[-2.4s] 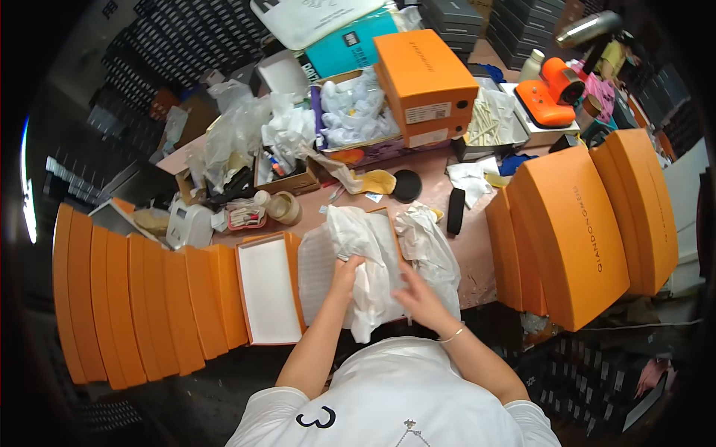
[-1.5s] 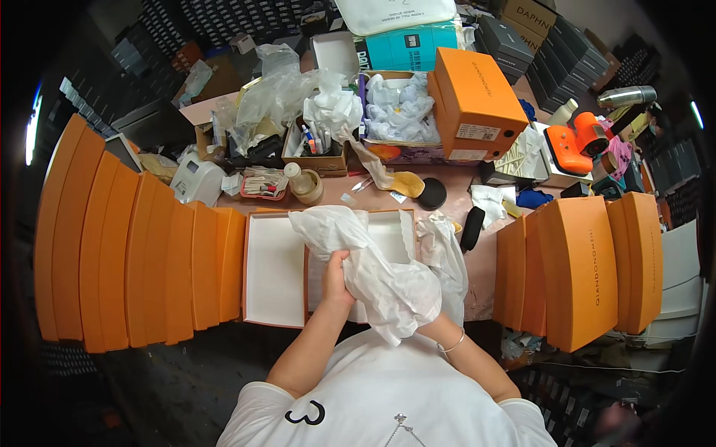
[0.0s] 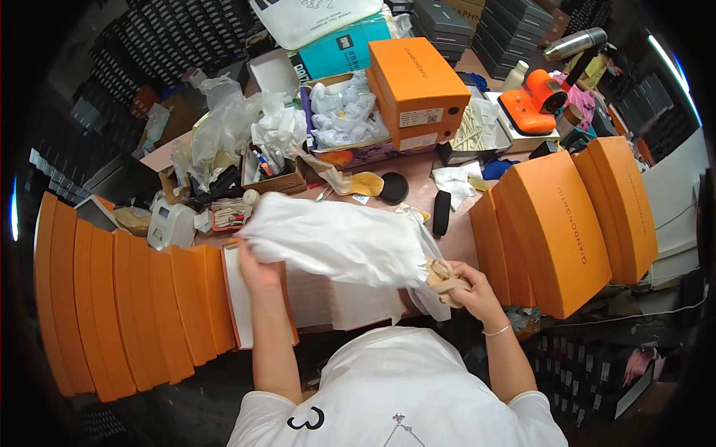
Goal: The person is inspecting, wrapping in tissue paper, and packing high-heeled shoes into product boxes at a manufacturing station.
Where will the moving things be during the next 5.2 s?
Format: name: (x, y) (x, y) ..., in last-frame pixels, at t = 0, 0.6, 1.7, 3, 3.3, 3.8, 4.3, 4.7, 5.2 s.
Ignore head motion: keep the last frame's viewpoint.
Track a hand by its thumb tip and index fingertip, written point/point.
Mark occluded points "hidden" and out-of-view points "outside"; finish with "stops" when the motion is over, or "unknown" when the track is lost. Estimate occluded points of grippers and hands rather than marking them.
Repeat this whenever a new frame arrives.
beige high-heeled sandal: (441, 279) (379, 306) (374, 290) (355, 267) stops
crumpled silvery stuffing paper: hidden (367, 324) (378, 274) (372, 281) (355, 287) (357, 264) (370, 265) (365, 231) (364, 261)
left hand: (238, 234)/(254, 224) (369, 274)/(395, 288) (369, 267)/(381, 260) (330, 280)/(331, 267) (309, 259)/(312, 251) (313, 280)/(319, 266) (348, 263)/(340, 231) (326, 231)/(337, 231) (321, 243)/(325, 225)
right hand: (450, 292)/(447, 279) (416, 261)/(407, 238) (390, 245)/(391, 240) (407, 277)/(410, 278) (417, 283)/(421, 286) (405, 245)/(397, 234) (385, 233)/(383, 220) (377, 241)/(379, 214) (396, 240)/(377, 232)

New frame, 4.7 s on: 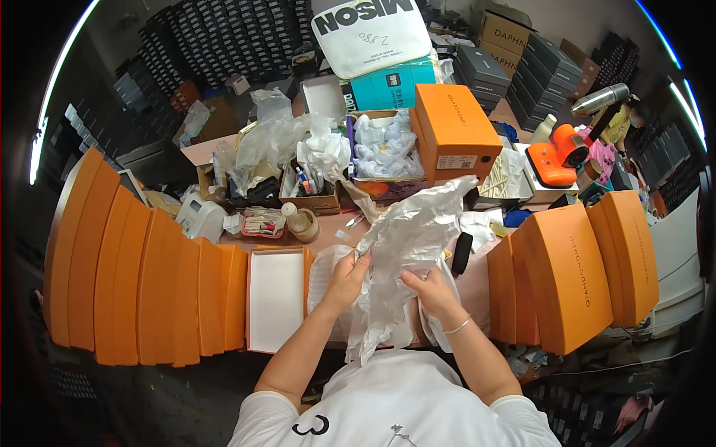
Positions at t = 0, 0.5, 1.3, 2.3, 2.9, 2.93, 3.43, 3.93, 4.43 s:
white shoe dust bag: (439, 324) (439, 324) (439, 324) (444, 253) (388, 306) (381, 306) (384, 298) (443, 295) (338, 263)
beige high-heeled sandal: hidden hidden hidden hidden (384, 290) (386, 290) (414, 290) (439, 289) (462, 289)
crumpled silvery stuffing paper: (401, 257) (396, 283) (458, 375) hidden hidden hidden hidden hidden hidden
left hand: (364, 251)/(373, 254) (355, 262)/(362, 246) (399, 317)/(403, 311) (387, 296)/(407, 288) (358, 342)/(365, 325) (354, 341)/(362, 325) (355, 336)/(362, 329) (297, 314)/(302, 307) (255, 261)/(259, 262)
right hand: (410, 268)/(413, 245) (427, 269)/(413, 259) (466, 378)/(460, 360) (399, 320)/(419, 282) (409, 308)/(403, 274) (406, 313)/(401, 279) (437, 285)/(427, 274) (465, 302)/(466, 288) (471, 287)/(467, 282)

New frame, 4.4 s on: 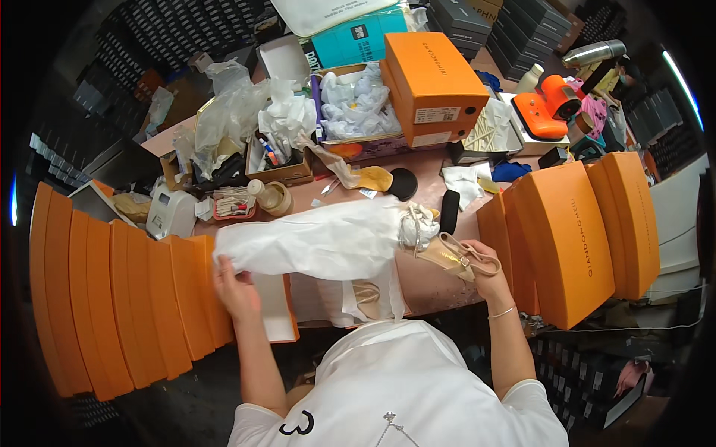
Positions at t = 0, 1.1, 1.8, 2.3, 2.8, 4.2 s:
white shoe dust bag: (311, 242) (300, 228) stops
beige high-heeled sandal: (366, 296) (366, 296) (366, 296) (366, 296) (362, 273) (293, 308)
beige high-heeled sandal: (450, 255) (373, 276) (421, 296) (386, 274) (436, 281) (356, 290)
crumpled silvery stuffing paper: (415, 227) (384, 311) (469, 292) hidden hidden hidden
left hand: (223, 256)/(227, 255) (372, 282)/(380, 271) (418, 302)/(422, 284) (384, 274)/(397, 268) (359, 270)/(346, 259) (298, 291)/(333, 273)
right hand: (460, 253)/(455, 248) (389, 313)/(393, 296) (479, 289)/(470, 284) (450, 308)/(451, 296) (440, 300)/(427, 281) (373, 314)/(351, 299)

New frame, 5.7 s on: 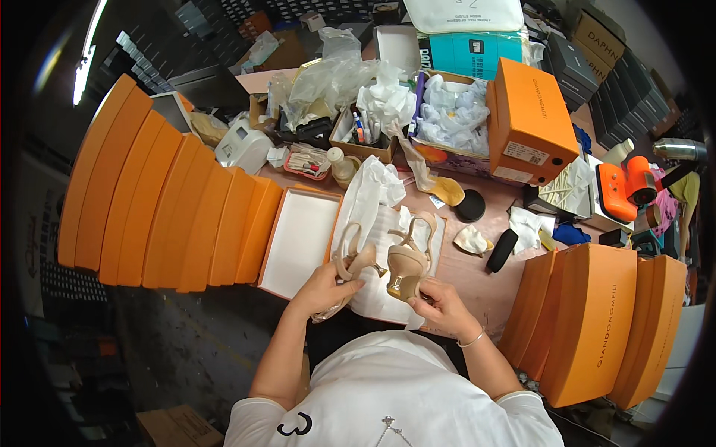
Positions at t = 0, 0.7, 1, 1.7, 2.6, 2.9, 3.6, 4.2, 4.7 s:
beige high-heeled sandal: (347, 274) (352, 277) (352, 277) (352, 277) (352, 277) (352, 277) (352, 277) (360, 278) (386, 264)
beige high-heeled sandal: (411, 263) (401, 267) (397, 270) (391, 276) (381, 278) (385, 275) (414, 258) (455, 277) (446, 273)
left hand: (360, 286)/(362, 265) (382, 286)/(397, 295) (382, 290)/(388, 298) (395, 306)/(380, 305) (382, 306)/(371, 306) (383, 309)/(378, 308) (367, 299)/(370, 284) (358, 278)/(367, 268) (384, 253)/(381, 248)
right hand: (411, 302)/(419, 300) (413, 297)/(422, 293) (412, 299)/(420, 294) (399, 304)/(407, 299) (397, 306)/(405, 301) (397, 301)/(401, 294) (428, 285)/(432, 279) (444, 295)/(444, 286) (453, 159)/(453, 148)

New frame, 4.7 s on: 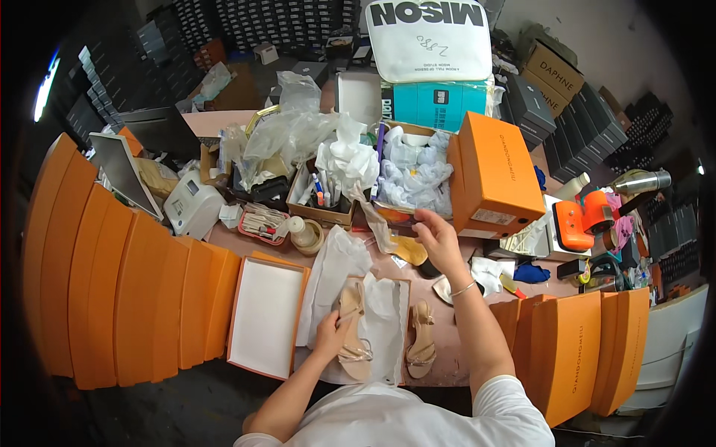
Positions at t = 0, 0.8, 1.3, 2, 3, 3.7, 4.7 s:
beige high-heeled sandal: (352, 330) (331, 334) (344, 370) (343, 374) (337, 367) (330, 369) (323, 328)
white tissue wad: hidden (394, 188) (358, 373) (342, 382) (344, 391) (338, 402) (321, 343)
left hand: (349, 320)/(345, 314) (308, 307)/(324, 301) (326, 347)/(343, 340) (330, 357)/(344, 350) (325, 354)/(341, 350) (308, 355)/(336, 356) (320, 339)/(304, 318)
right hand: (417, 226)/(415, 213) (409, 189)/(402, 179) (374, 371)/(353, 357) (365, 399)/(336, 381) (358, 411)/(354, 397) (359, 418)/(343, 394) (434, 162)/(438, 140)

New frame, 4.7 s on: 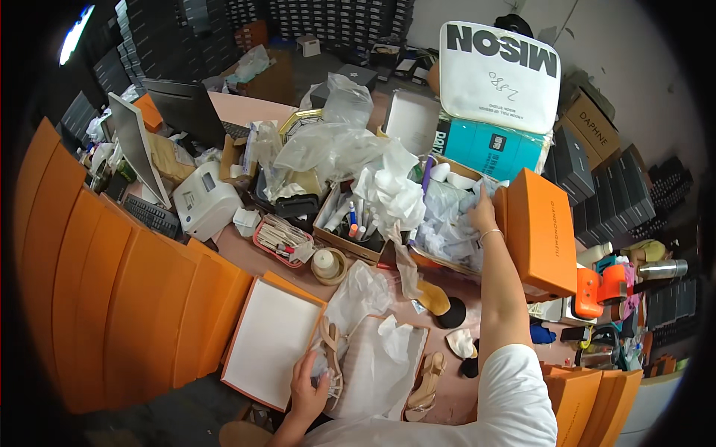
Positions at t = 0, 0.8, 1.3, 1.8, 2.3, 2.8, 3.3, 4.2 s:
beige high-heeled sandal: (330, 363) (332, 339) stops
pair of closed orange shoeboxes: (538, 236) (538, 236) (538, 236) (538, 236) (538, 236) (528, 238) (523, 251) (382, 186)
left hand: (326, 375)/(313, 353) (345, 371)/(344, 352) (353, 369)/(353, 353) (367, 370)/(369, 355) (409, 342)/(401, 318) (527, 238)/(514, 242) (513, 269)/(510, 247) (337, 197)/(344, 196)
right hand: (471, 207)/(479, 184) (420, 252)/(432, 238) (459, 259)/(464, 243) (432, 233)/(431, 220) (434, 248)/(436, 236) (535, 293)/(527, 287) (534, 314)/(530, 300) (448, 247)/(454, 233)

